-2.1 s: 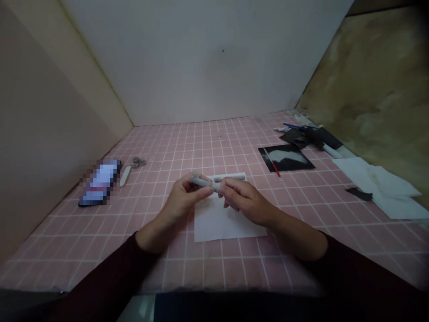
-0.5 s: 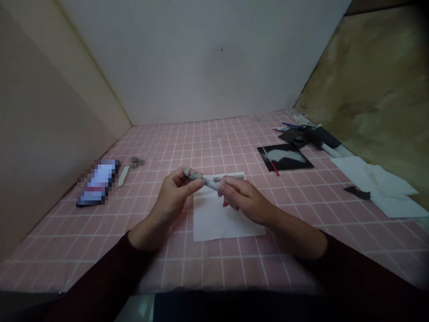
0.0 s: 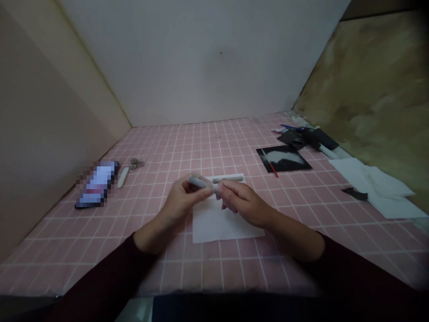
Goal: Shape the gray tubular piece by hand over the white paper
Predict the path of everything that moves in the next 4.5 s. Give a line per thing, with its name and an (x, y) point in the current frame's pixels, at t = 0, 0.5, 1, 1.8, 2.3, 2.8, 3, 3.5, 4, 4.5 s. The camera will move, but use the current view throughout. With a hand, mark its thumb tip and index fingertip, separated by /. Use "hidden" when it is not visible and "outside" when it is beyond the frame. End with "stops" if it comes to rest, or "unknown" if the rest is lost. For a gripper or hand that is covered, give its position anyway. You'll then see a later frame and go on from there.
left hand: (212, 189)/(206, 184) (207, 185)/(201, 181) (209, 186)/(204, 181) (208, 185)/(202, 181) (210, 187)/(206, 182) (206, 184)/(201, 179) (209, 184)/(204, 180) (207, 186)/(205, 175) (208, 184)/(206, 179) (201, 179)/(195, 174)

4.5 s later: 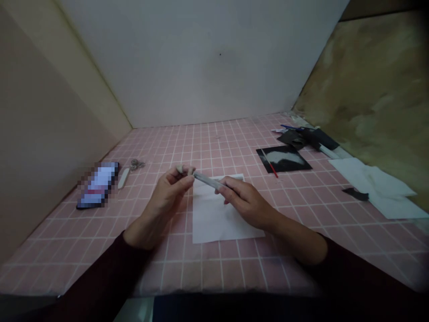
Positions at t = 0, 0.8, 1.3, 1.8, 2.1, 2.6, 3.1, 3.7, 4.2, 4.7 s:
gray tubular piece: (214, 184) (215, 188) (212, 191) (213, 186) (213, 186) (213, 187) (213, 187) (212, 189) (216, 187) (222, 178)
left hand: (201, 180)/(195, 175) (200, 190)/(194, 183) (204, 196)/(200, 187) (207, 188)/(201, 182) (209, 188)/(203, 181) (210, 190)/(204, 182) (209, 189)/(203, 182) (210, 191)/(204, 183) (206, 187)/(199, 177) (210, 178)/(204, 170)
right hand: (219, 188)/(222, 199) (220, 196)/(220, 198) (217, 197)/(219, 202) (218, 193)/(223, 200) (218, 192)/(224, 201) (218, 193)/(223, 202) (217, 192)/(223, 201) (217, 193)/(222, 202) (222, 186)/(221, 198) (228, 185)/(231, 189)

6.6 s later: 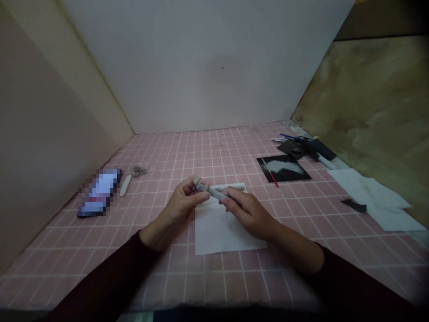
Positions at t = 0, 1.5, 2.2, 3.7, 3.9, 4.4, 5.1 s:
left hand: (213, 197)/(207, 189) (206, 188)/(198, 182) (206, 190)/(200, 185) (212, 197)/(205, 189) (214, 198)/(208, 190) (209, 195)/(203, 187) (214, 199)/(206, 191)

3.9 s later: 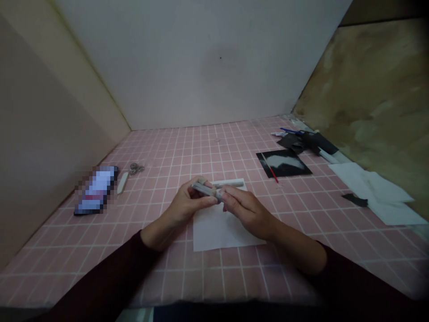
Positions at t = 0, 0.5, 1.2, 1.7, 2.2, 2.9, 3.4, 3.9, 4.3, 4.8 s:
right hand: (223, 193)/(223, 206) (224, 192)/(222, 205) (224, 192)/(224, 207) (224, 192)/(217, 183) (225, 194)/(216, 175) (226, 193)/(214, 178) (225, 193)/(213, 179) stops

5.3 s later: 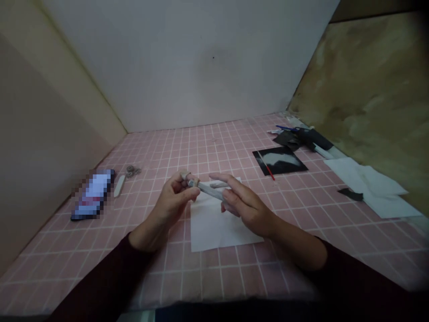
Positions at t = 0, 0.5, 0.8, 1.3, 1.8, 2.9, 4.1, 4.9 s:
left hand: (206, 193)/(198, 187) (207, 193)/(200, 186) (206, 194)/(198, 187) (214, 200)/(208, 190) (206, 193)/(199, 186) (204, 192)/(197, 185) (208, 195)/(201, 188) (216, 200)/(209, 192)

